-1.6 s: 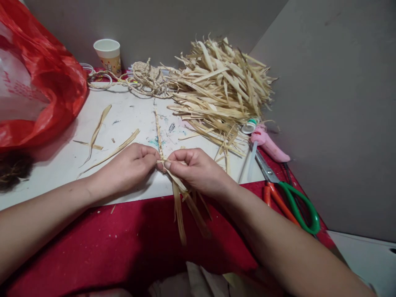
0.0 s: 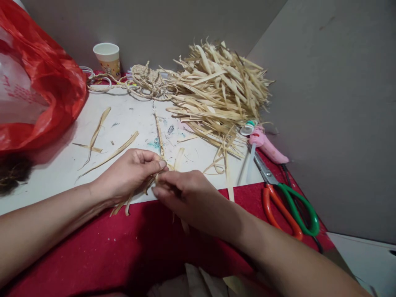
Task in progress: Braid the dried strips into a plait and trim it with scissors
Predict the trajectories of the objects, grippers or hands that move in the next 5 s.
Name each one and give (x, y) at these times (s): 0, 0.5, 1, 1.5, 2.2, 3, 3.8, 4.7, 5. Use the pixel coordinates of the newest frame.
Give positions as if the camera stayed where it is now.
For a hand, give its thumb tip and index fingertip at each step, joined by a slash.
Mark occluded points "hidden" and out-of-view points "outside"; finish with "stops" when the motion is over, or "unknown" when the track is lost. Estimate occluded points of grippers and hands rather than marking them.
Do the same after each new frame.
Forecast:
left hand: (170, 165)/(164, 175) (170, 162)/(164, 172) (169, 163)/(161, 172) (163, 162)/(159, 173) (164, 163)/(158, 174) (166, 164)/(162, 174) (169, 165)/(163, 173) stops
right hand: (161, 184)/(170, 197) (176, 146)/(174, 159) (168, 174)/(181, 182) (184, 179)/(193, 180) (187, 174)/(190, 179) (193, 166)/(195, 169) (177, 170)/(174, 164) (165, 175)/(175, 173) (165, 174)/(170, 167)

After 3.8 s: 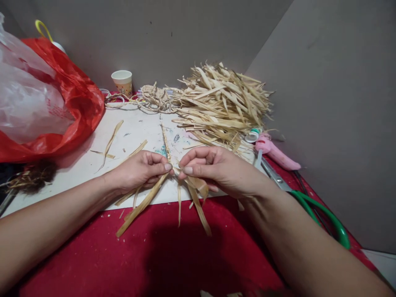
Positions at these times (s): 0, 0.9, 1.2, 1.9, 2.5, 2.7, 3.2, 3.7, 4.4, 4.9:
left hand: (175, 167)/(170, 175) (176, 170)/(168, 177) (176, 169)/(169, 177) (177, 172)/(168, 181) (177, 174)/(169, 182) (176, 174)/(172, 182) (174, 179)/(174, 184) (169, 198)/(177, 191) (177, 172)/(175, 174) (176, 174)/(166, 180)
right hand: (182, 170)/(180, 166) (172, 176)/(181, 176) (172, 173)/(176, 169) (174, 175)/(180, 175) (170, 176)/(184, 178) (172, 176)/(184, 178) (175, 172)/(184, 179) (172, 172)/(182, 182) (174, 169)/(181, 176) (173, 177)/(175, 179)

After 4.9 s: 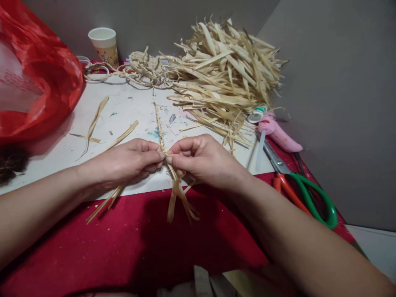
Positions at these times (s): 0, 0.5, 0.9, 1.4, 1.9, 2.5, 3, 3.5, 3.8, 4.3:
partly braided plait of dried strips: (165, 155) (163, 155) (163, 156) (164, 158) (164, 155) (161, 147) (164, 149) (165, 151) (166, 152) (168, 154)
left hand: (169, 160)/(158, 167) (169, 158)/(161, 171) (168, 158)/(160, 170) (166, 162)/(156, 173) (171, 157)/(162, 168) (167, 149)/(151, 158) (171, 154)/(162, 163) (171, 158)/(165, 166) (170, 159)/(167, 169) (163, 163)/(163, 174)
right hand: (166, 163)/(168, 166) (167, 164)/(167, 169) (174, 166)/(171, 162) (169, 168)/(169, 172) (163, 170)/(163, 179) (156, 209)/(143, 184) (163, 148)/(170, 165) (165, 156)/(175, 166) (167, 158)/(180, 168) (171, 158)/(179, 172)

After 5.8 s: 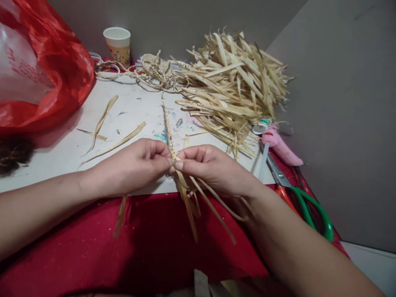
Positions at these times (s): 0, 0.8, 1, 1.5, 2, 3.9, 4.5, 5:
left hand: (177, 168)/(169, 172) (175, 167)/(166, 174) (173, 166)/(162, 174) (172, 169)/(163, 175) (173, 167)/(163, 175) (181, 190)/(183, 194) (174, 158)/(173, 155) (173, 170)/(164, 177)
right hand: (172, 168)/(179, 173) (174, 170)/(178, 182) (177, 172)/(184, 182) (181, 169)/(193, 186) (170, 186)/(172, 194) (169, 163)/(182, 180) (174, 163)/(182, 175) (171, 174)/(181, 180)

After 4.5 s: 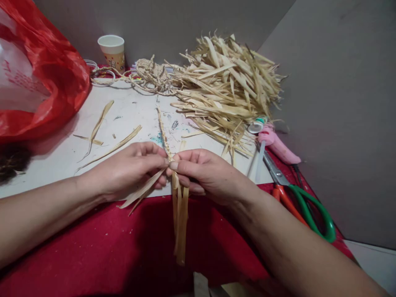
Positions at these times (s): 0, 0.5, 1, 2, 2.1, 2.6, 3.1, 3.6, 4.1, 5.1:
partly braided plait of dried strips: (170, 160) (165, 165) (164, 166) (166, 169) (166, 169) (167, 169) (167, 169) (168, 170) (167, 165) (164, 166)
left hand: (168, 161)/(167, 158) (168, 173)/(159, 180) (169, 172)/(159, 177) (171, 176)/(163, 177) (169, 176)/(163, 176) (170, 175)/(165, 171) (160, 173)/(160, 181) (163, 203)/(159, 193) unknown
right hand: (167, 166)/(176, 177) (165, 177)/(176, 182) (170, 177)/(173, 184) (159, 219)/(172, 234) (164, 215)/(183, 231) (162, 176)/(164, 184) (165, 174)/(175, 187) (165, 174)/(184, 191) (165, 172)/(169, 184) (166, 179)/(172, 189)

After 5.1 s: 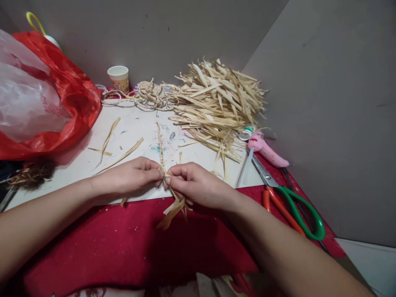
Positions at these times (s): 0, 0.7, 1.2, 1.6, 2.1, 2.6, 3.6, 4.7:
partly braided plait of dried strips: (163, 172) (165, 173) (168, 175) (166, 172) (166, 173) (158, 174) (158, 167) (157, 164)
left hand: (166, 178)/(161, 189) (166, 180)/(157, 189) (172, 181)/(165, 187) (172, 183)/(167, 189) (171, 184)/(164, 191) (163, 181)/(164, 190) (159, 183)/(160, 189) (160, 171)/(157, 174)
right hand: (165, 182)/(170, 190) (167, 192)/(172, 203) (170, 184)/(182, 203) (162, 163)/(171, 173) (164, 153)/(168, 163) (158, 126)/(162, 134) (140, 97)/(143, 96) unknown

